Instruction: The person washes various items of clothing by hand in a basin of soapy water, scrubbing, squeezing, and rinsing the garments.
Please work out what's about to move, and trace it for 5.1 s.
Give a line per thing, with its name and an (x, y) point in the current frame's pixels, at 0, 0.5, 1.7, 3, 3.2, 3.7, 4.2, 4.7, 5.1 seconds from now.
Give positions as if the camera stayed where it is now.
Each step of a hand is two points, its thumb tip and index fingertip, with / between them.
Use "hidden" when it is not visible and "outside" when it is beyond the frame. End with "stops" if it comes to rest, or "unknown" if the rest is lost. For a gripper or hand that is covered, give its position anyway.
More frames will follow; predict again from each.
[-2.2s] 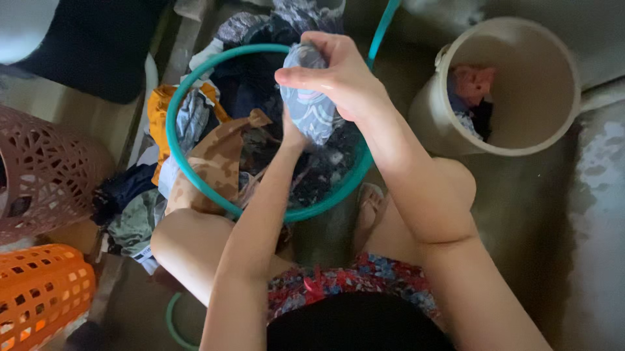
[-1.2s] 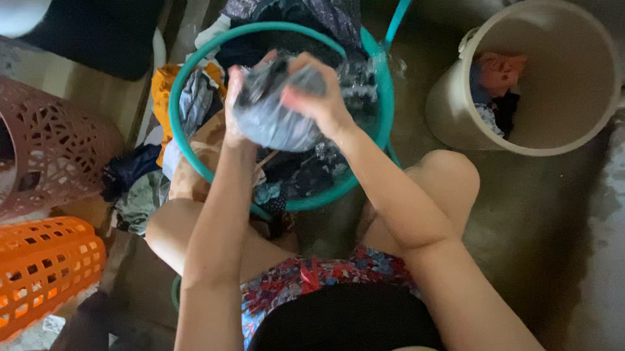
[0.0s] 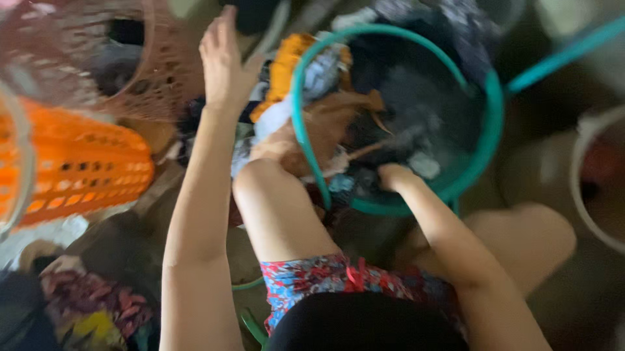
small navy garment: hidden (454, 84) (615, 143) hidden hidden hidden hidden hidden hidden
tan garment with straps: (320, 127) (320, 127) (320, 127) (363, 136) (428, 122) (426, 140) (431, 123) (416, 141) (425, 138)
teal hose: (297, 93) (297, 93) (297, 93) (279, 67) (278, 69) (277, 70) (274, 60) stops
mustard orange garment: (283, 68) (283, 68) (283, 68) (283, 68) (283, 68) (283, 68) (310, 89) (309, 104) (309, 104)
grey-blue garment: (322, 73) (322, 73) (322, 73) (322, 73) (322, 73) (322, 73) (371, 58) (368, 70) (368, 70)
left hand: (256, 61)/(228, 17) (390, 153)/(397, 112) (393, 174)/(396, 145) (285, 117)/(284, 88) (284, 121)/(291, 101) (288, 126)/(293, 109) (359, 129)/(364, 88) (389, 153)/(399, 125) (406, 134)/(407, 111)
right hand: (381, 185)/(384, 181) (466, 57)/(460, 47) outside (408, 109)/(411, 106) (506, 84)/(507, 87) (361, 162)/(352, 139) (419, 130)/(455, 83) (398, 153)/(419, 133) (401, 161)/(414, 151)

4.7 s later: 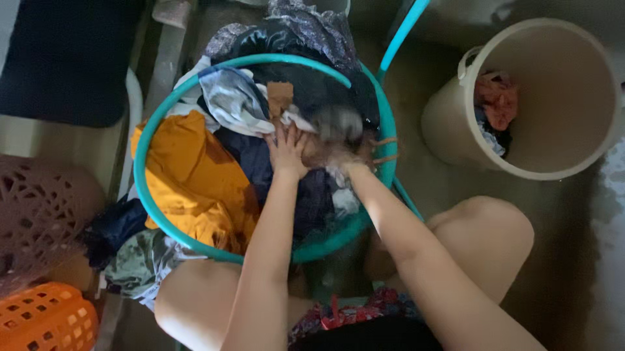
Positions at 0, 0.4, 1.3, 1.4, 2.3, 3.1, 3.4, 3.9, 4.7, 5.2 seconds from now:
tan garment with straps: (322, 146) (331, 137) (322, 215) (313, 165) (531, 80) (502, 125) stops
grey-blue garment: (234, 99) (234, 99) (234, 99) (234, 99) (234, 99) (279, 143) (305, 132) (318, 104) (231, 169) outside
left hand: (308, 164)/(303, 133) (317, 134)/(305, 113) (332, 176)/(290, 121) (323, 147)/(294, 109) (323, 165)/(319, 166) (262, 179)/(259, 161) (309, 184)/(266, 134) (306, 131)/(294, 104) (183, 179)/(184, 167) (19, 202)/outside
right hand: (317, 160)/(327, 130) (325, 166)/(332, 149) (285, 112)/(297, 109) (299, 93)/(296, 89) (478, 77)/(559, 43) (309, 165)/(307, 164) (291, 100)/(295, 109) (364, 90)/(322, 95) (243, 145)/(227, 155) (320, 131)/(318, 102)

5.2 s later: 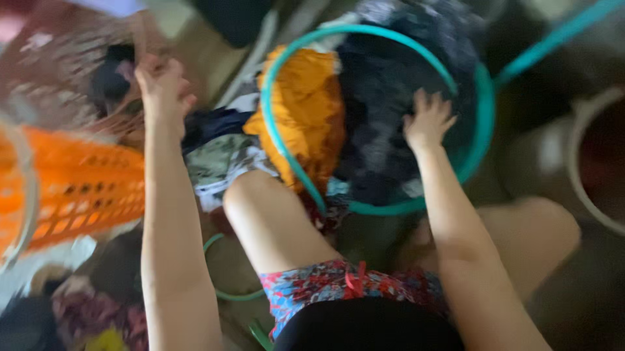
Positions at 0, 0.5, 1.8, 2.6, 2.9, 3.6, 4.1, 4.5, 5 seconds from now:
tan garment with straps: (605, 156) (605, 156) hidden outside outside (604, 153) stops
small dark garment: hidden (403, 143) (589, 130) (564, 156) hidden hidden hidden hidden hidden
navy blue garment: hidden hidden hidden hidden hidden (475, 93) (400, 131) (398, 158) (442, 102)
left hand: (176, 64)/(155, 58) (356, 143)/(363, 108) (396, 135)/(398, 120) (379, 147)/(381, 139) (372, 132)/(376, 122) (360, 141)/(363, 100) (373, 156)/(376, 126) (376, 167)/(377, 143) (386, 100)/(394, 70)
right hand: (406, 119)/(419, 92) (407, 104)/(414, 114) outside outside unknown

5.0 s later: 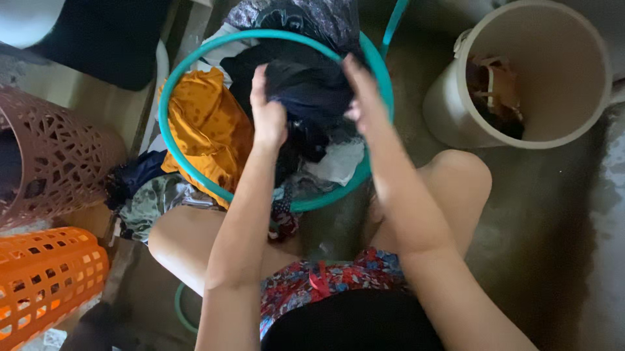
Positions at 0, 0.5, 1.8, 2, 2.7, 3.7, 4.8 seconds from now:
navy blue garment: (311, 98) (310, 104) outside outside hidden hidden hidden
black garment: hidden hidden hidden (292, 119) (298, 103) (326, 78) (314, 125)
left hand: (289, 100)/(282, 70) (279, 137)/(285, 103) (160, 98)/(142, 82) (265, 125)/(262, 103) (313, 149)/(311, 145) (270, 67)/(280, 55) (307, 120)/(294, 112)
right hand: (349, 58)/(336, 64) (328, 71)/(323, 67) (307, 118)/(321, 109) (310, 102)/(325, 110) (336, 99)/(336, 72) (399, 4)/(381, 24) (317, 86)/(292, 96)

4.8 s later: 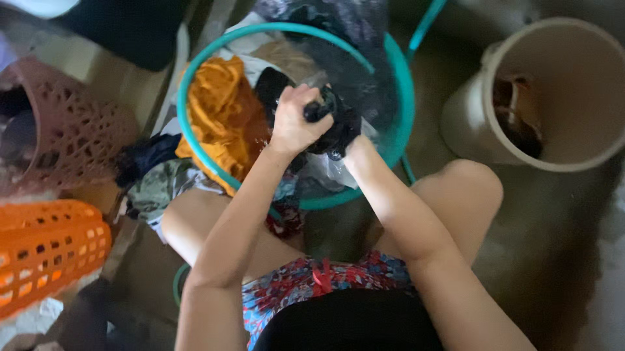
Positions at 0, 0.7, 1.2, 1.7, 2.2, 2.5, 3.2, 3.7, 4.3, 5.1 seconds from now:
black garment: (330, 122) outside outside hidden hidden hidden hidden hidden hidden hidden
small black garment: hidden hidden (315, 133) (361, 89) (343, 95) (349, 103) (522, 51) (525, 73) stops
white garment with red print: (332, 171) (332, 171) (332, 171) (332, 171) (332, 171) (332, 171) (332, 171) (322, 131) (347, 42) (361, 54)
left hand: (326, 115)/(314, 106) outside (233, 118)/(229, 102) (316, 156)/(319, 136) (338, 118)/(329, 86) (337, 89)/(345, 86) (327, 164)/(325, 148) (316, 122)/(310, 103) (318, 91)/(301, 68) (327, 85)/(330, 56)
right hand: (337, 84)/(311, 91) (292, 109)/(278, 118) (330, 109)/(332, 112) (347, 127)/(346, 109) (348, 72)/(346, 72) (360, 75)/(364, 68) (517, 78)/(490, 64) (319, 140)/(323, 137) outside (401, 22)/(372, 17)

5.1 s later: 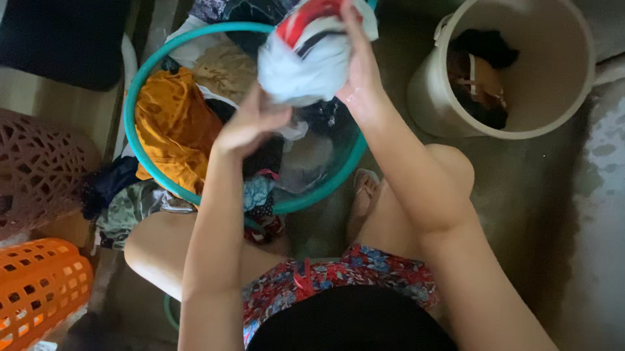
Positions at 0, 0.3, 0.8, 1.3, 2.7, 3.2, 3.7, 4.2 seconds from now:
white garment with red print: (311, 54) (288, 87) (379, 44) (485, 88) stops
plain white garment: hidden hidden hidden (286, 125) (303, 97) (311, 108) (283, 92) (290, 104)
black garment with pink trim: (256, 151) (256, 151) (256, 151) (256, 151) (256, 151) (244, 147) (230, 133) (215, 142)
left hand: (278, 92)/(278, 61) (250, 63)/(275, 55) (309, 85)/(289, 56) (230, 94)/(228, 84) (256, 145)/(255, 106) (277, 167)/(280, 152) (238, 149)/(227, 119) (300, 148)/(248, 97)
right hand: (342, 16)/(313, 15) (296, 67)/(288, 62) (449, 15)/(426, 13) (336, 90)/(329, 90) (289, 146)/(272, 125) (331, 142)/(333, 138) (277, 45)/(293, 41) (272, 75)/(273, 79)

